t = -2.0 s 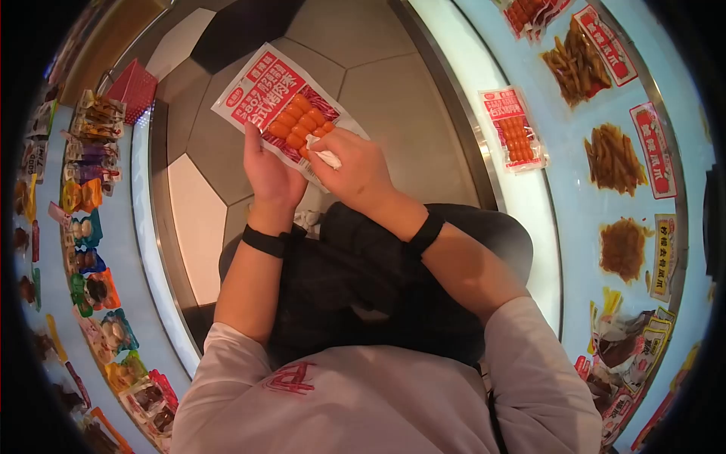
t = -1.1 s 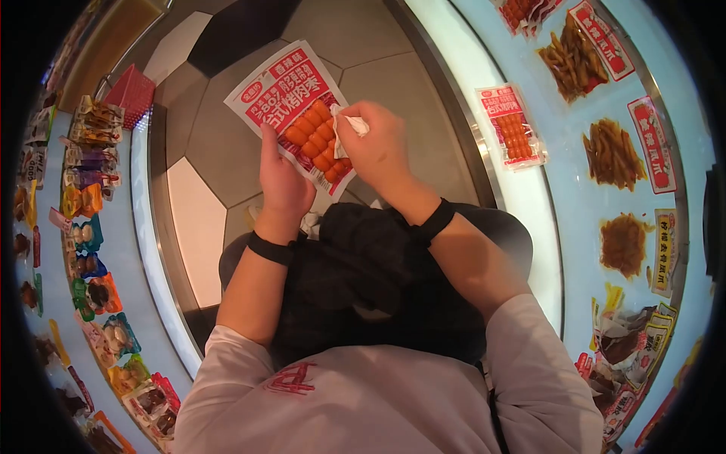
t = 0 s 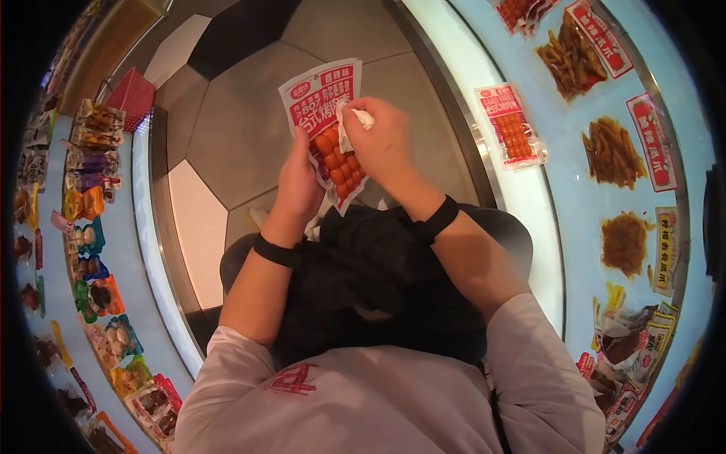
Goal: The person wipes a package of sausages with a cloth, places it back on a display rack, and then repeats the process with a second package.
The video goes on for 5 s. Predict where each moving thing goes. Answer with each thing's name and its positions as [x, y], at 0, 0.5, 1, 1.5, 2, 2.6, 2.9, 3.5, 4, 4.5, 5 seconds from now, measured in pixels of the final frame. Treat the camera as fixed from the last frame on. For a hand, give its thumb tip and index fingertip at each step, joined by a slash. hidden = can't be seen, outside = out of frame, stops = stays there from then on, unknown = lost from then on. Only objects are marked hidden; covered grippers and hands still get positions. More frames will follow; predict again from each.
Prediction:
red and white sausage package: [329, 134] [318, 128] [303, 106] [316, 113] [310, 106] [283, 112] outside hidden hidden hidden hidden
crumpled white cloth: [354, 120] [333, 136] [323, 131] [365, 109] [318, 144] [321, 125] [434, 51] hidden hidden hidden hidden
left hand: [296, 123]/[335, 118] [284, 125]/[317, 113] [264, 124]/[305, 97] [295, 122]/[308, 107] [272, 124]/[302, 115] [231, 124]/[284, 100] [205, 135]/[257, 97] [208, 135]/[247, 104] stops
right hand: [346, 114]/[348, 111] [322, 136]/[325, 130] [309, 146]/[313, 115] [345, 105]/[334, 101] [296, 184]/[285, 149] [318, 164]/[303, 123] [394, 30]/[397, 16] unknown

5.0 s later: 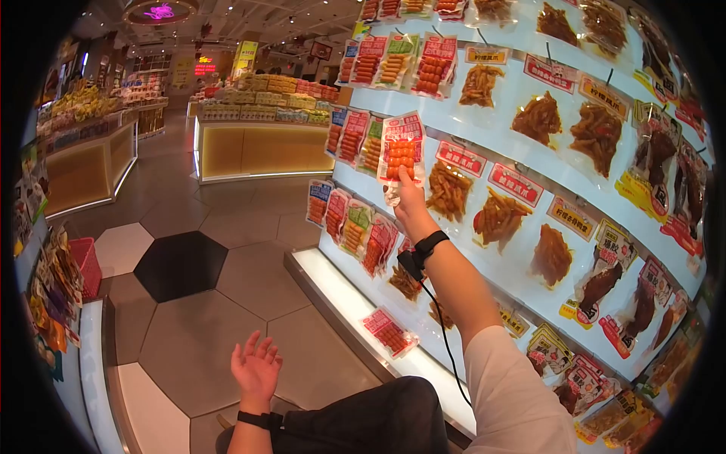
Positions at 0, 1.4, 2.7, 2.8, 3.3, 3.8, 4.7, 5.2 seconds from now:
red and white sausage package: [402, 151] [398, 153] [410, 160] stops
red and white sausage package: [389, 331] [389, 331] [389, 331] [389, 331] [389, 331] [385, 329] [256, 342] [282, 345]
crumpled white cloth: [391, 195] [379, 194] [393, 200] [389, 204] [392, 316] [369, 327] [296, 357] [302, 334]
left hand: [237, 343]/[256, 334] [237, 343]/[256, 335] [238, 342]/[256, 335] [239, 341]/[258, 335] [240, 343]/[258, 334] [243, 342]/[261, 334] [249, 343]/[263, 333] [264, 343]/[284, 336]
right hand: [402, 166]/[401, 164] [393, 165]/[396, 165] [405, 181]/[393, 190] [402, 189]/[390, 196] [391, 320]/[390, 316] [396, 345]/[394, 339] [305, 357]/[286, 346] [308, 344]/[304, 329]

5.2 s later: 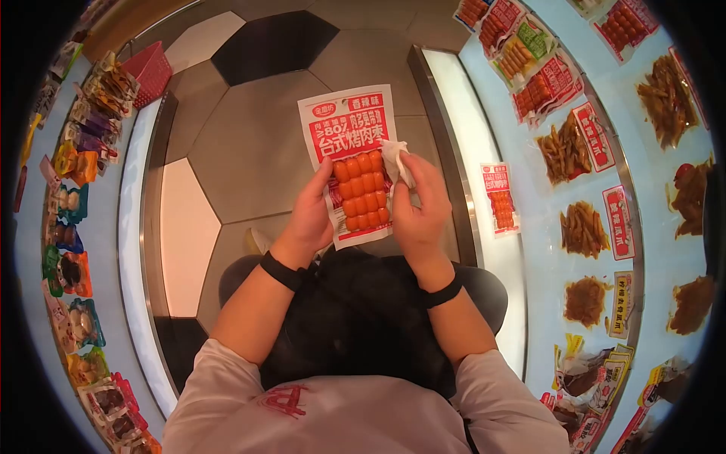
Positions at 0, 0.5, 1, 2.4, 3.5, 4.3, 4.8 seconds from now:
red and white sausage package: [355, 168] [374, 182] [379, 186] [382, 207] [383, 204] [364, 188] [361, 190]
crumpled white cloth: [396, 162] [365, 189] [401, 179] [423, 195] [422, 203] [384, 177] [378, 181]
left hand: [327, 158]/[366, 154] [337, 170]/[372, 170] [342, 167]/[376, 175] [357, 178]/[362, 169] [351, 178]/[374, 179] [307, 155]/[365, 153] [306, 160]/[361, 152]
right hand: [398, 181]/[402, 155] [364, 204]/[361, 186] [392, 186]/[391, 174] [395, 191]/[391, 182] [413, 166]/[408, 168] [388, 189]/[387, 166] [380, 194]/[379, 169]

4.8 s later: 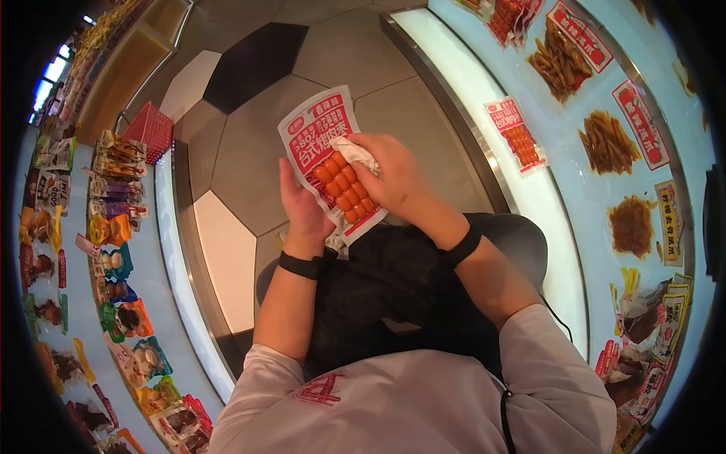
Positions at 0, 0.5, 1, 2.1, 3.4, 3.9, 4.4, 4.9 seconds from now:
red and white sausage package: [332, 167] [336, 170] [345, 171] [349, 167] [351, 167] [350, 170] stops
crumpled white cloth: [354, 153] [337, 157] [364, 159] [345, 187] [352, 182] [360, 169] [356, 170] [357, 174]
left hand: [278, 158]/[330, 132] [286, 162]/[336, 137] [298, 161]/[349, 146] [298, 167]/[365, 146] [309, 166]/[368, 155] [300, 169]/[360, 150] [274, 171]/[359, 144] [293, 166]/[351, 148]
right hand: [360, 165]/[350, 142] [354, 170]/[346, 152] [361, 162]/[361, 149] [340, 188]/[342, 180] [341, 184]/[343, 175] [352, 169]/[353, 160] [350, 167]/[352, 159] [349, 175]/[350, 167]

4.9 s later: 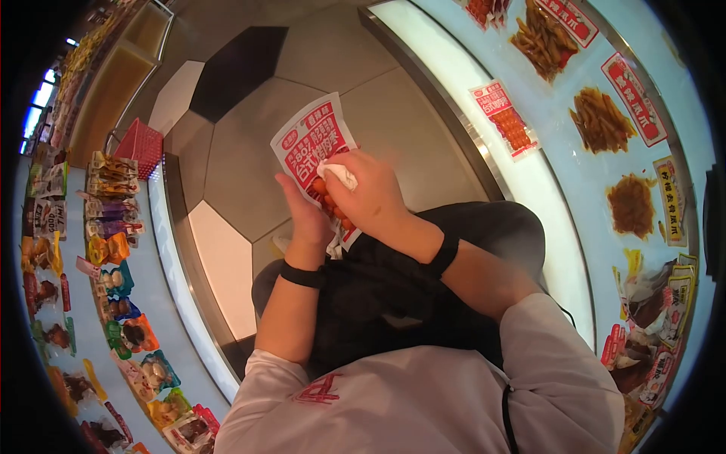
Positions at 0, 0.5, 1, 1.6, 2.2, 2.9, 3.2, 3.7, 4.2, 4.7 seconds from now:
red and white sausage package: [326, 169] [317, 163] [310, 162] [270, 172] [274, 169] [298, 165] [307, 165] stops
crumpled white cloth: [338, 174] [319, 195] [317, 198] [321, 210] [343, 170] [345, 164] [348, 159] [338, 176] [333, 173] [324, 195]
left hand: [272, 172]/[332, 147] [261, 169]/[329, 134] [259, 162]/[317, 131] [211, 182]/[247, 133] [213, 183]/[255, 131] [245, 169]/[305, 130] [255, 166]/[308, 135] [261, 165]/[318, 134] stops
right hand: [330, 175]/[330, 167] [314, 199]/[312, 188] [315, 202]/[314, 191] [318, 216]/[318, 205] [334, 174]/[339, 168] [337, 168]/[339, 160] [340, 162]/[344, 154] [327, 179]/[329, 167] [322, 181]/[326, 170] [316, 199]/[319, 187]

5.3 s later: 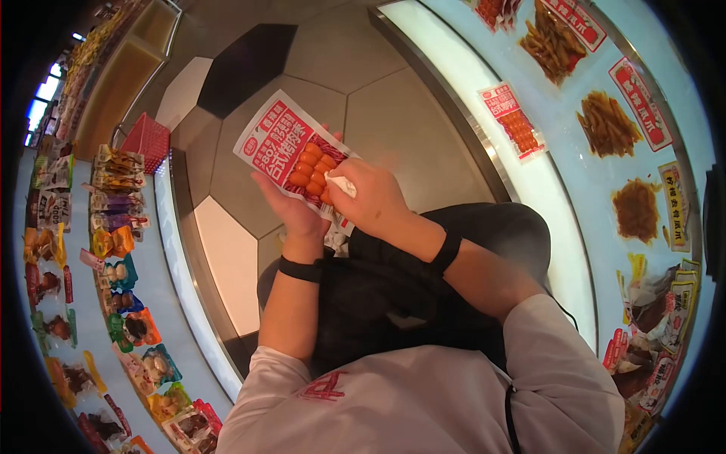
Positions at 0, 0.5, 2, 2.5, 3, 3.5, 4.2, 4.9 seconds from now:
red and white sausage package: [302, 160] [295, 160] hidden [284, 165] [281, 169] [277, 171] [279, 169] [285, 166]
crumpled white cloth: [341, 183] [332, 189] [336, 187] [332, 189] [342, 184] [333, 196] [339, 181] [339, 176]

